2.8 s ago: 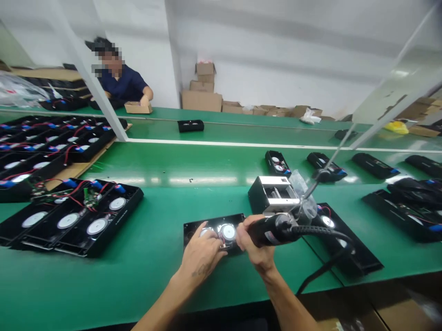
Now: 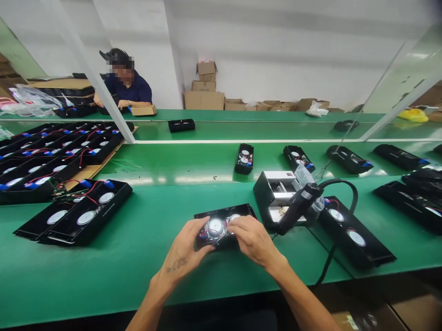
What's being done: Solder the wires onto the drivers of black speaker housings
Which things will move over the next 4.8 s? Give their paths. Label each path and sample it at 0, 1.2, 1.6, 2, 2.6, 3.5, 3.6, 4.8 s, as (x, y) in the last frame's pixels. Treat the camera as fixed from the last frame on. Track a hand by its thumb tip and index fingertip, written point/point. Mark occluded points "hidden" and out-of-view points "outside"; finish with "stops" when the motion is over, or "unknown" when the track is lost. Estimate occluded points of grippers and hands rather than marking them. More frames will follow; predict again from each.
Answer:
black corded electric screwdriver: (298, 208) (298, 208) (298, 208) (298, 208) (298, 208) (298, 208) (298, 208) (375, 211)
black two-driver speaker housing: (224, 227) (225, 228) (225, 226) (226, 221) (221, 216) (225, 218) (226, 218) (232, 223)
left hand: (212, 243)/(210, 219) (211, 244)/(222, 229) (214, 242)/(221, 232) (217, 237)/(219, 221) (214, 222)/(215, 208) (215, 226)/(215, 212) (215, 225)/(215, 212) (216, 241)/(220, 240)
right hand: (236, 229)/(225, 231) (234, 237)/(227, 244) (236, 244)/(227, 246) (227, 233)/(220, 229) (219, 223)/(216, 217) (220, 226)/(219, 220) (220, 225)/(218, 220) (323, 201)/(339, 196)

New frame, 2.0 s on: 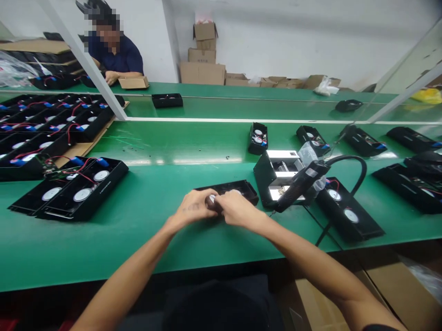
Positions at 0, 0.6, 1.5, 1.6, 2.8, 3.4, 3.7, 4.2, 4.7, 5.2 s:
black corded electric screwdriver: (300, 185) (300, 185) (300, 185) (300, 185) (384, 187) (342, 181) (291, 178) (275, 176) (270, 180) (278, 182)
left hand: (216, 214)/(218, 199) (214, 200)/(215, 187) (215, 203)/(215, 191) (215, 203)/(214, 191) (215, 218)/(219, 217) stops
right hand: (226, 211)/(219, 207) (218, 201)/(216, 195) (219, 203)/(218, 198) (219, 203)/(217, 198) (328, 178)/(345, 173) (291, 187)/(302, 171) (252, 187)/(260, 173) (240, 189)/(248, 177) (239, 192)/(246, 183) (247, 194)/(255, 179)

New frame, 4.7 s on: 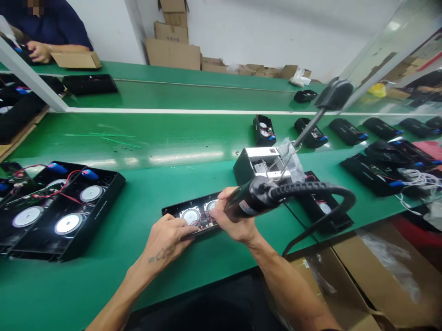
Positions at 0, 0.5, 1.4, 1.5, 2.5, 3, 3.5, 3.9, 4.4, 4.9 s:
black corded electric screwdriver: (247, 200) (258, 205) (244, 217) (228, 213) (200, 223) (292, 201) (292, 191) stops
black two-driver speaker housing: (199, 216) (202, 218) (190, 226) (187, 225) (184, 226) (168, 139) stops
black two-driver speaker housing: (79, 211) (79, 211) (79, 211) (79, 211) (79, 211) (79, 211) (79, 215) (150, 227) (197, 224) (197, 221)
left hand: (193, 234)/(198, 230) (191, 233)/(196, 229) (197, 232)/(197, 228) (197, 231)/(195, 229) (196, 231)/(194, 230) (202, 158)/(200, 143) (81, 240)/(80, 230) (164, 253)/(178, 234) (153, 252)/(156, 239) (168, 235)/(171, 215)
right hand: (212, 211)/(219, 200) (221, 215)/(231, 193) (201, 217)/(212, 197) (192, 215)/(202, 197) (184, 223)/(194, 210) (267, 210)/(281, 193) (208, 249)/(207, 240) (178, 259)/(168, 249) (214, 244)/(210, 243) (200, 227)/(188, 232)

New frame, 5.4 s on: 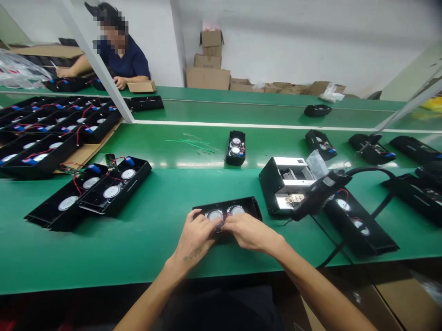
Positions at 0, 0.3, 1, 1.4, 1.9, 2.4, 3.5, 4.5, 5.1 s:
black corded electric screwdriver: (318, 195) (318, 195) (318, 195) (318, 195) (318, 195) (318, 195) (336, 208) (330, 201) (315, 204)
black two-driver speaker housing: (227, 218) (228, 218) (225, 208) (225, 207) (224, 206) (223, 207) (225, 220) (234, 216) (232, 216)
left hand: (212, 233)/(221, 219) (211, 233)/(222, 220) (216, 218)/(217, 201) (216, 218)/(217, 202) (215, 214)/(217, 199) (215, 214)/(217, 202) (218, 231)/(223, 233) (234, 229)/(232, 230) (232, 230)/(232, 229)
right hand: (233, 229)/(221, 233) (230, 234)/(217, 232) (225, 215)/(211, 208) (222, 219)/(215, 210) (222, 214)/(216, 210) (221, 215)/(217, 210) (305, 199)/(315, 198) (281, 203)/(290, 192) (270, 205)/(279, 197)

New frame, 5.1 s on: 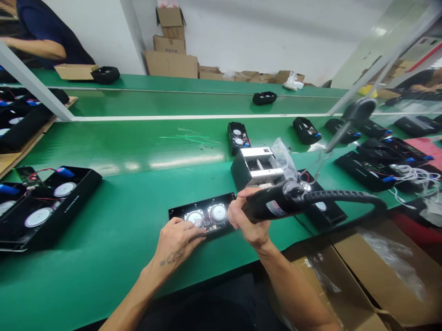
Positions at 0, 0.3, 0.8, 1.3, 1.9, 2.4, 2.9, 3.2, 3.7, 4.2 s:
black corded electric screwdriver: (271, 203) (268, 202) (257, 211) (317, 170) (230, 203) (304, 189) (368, 176) (317, 169) (239, 206) (230, 203)
left hand: (204, 234)/(204, 233) (204, 234)/(204, 233) (204, 233)/(205, 232) (203, 233)/(200, 223) stops
right hand: (231, 207)/(240, 196) (228, 207)/(238, 199) (222, 216)/(233, 203) (280, 170)/(291, 170) (190, 216)/(197, 200) (262, 187)/(269, 173) (311, 163)/(328, 156) (281, 166)/(291, 168) (198, 216)/(209, 204) (190, 212)/(202, 202)

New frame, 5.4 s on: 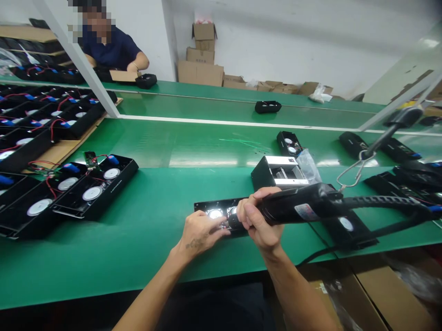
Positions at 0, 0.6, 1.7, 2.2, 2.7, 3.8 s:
black corded electric screwdriver: (290, 206) (262, 208) (337, 216) (311, 195) stops
black two-driver speaker housing: (224, 218) (223, 218) (218, 199) (205, 144) stops
black two-driver speaker housing: (99, 187) (99, 187) (99, 187) (99, 187) (140, 198) (227, 220)
left hand: (227, 231)/(226, 221) (223, 231)/(219, 225) (214, 211)/(212, 203) (174, 173)/(170, 160) (170, 205)/(170, 193) (210, 240)/(210, 210)
right hand: (248, 205)/(259, 199) (223, 211)/(232, 203) (289, 207)/(298, 198) unknown

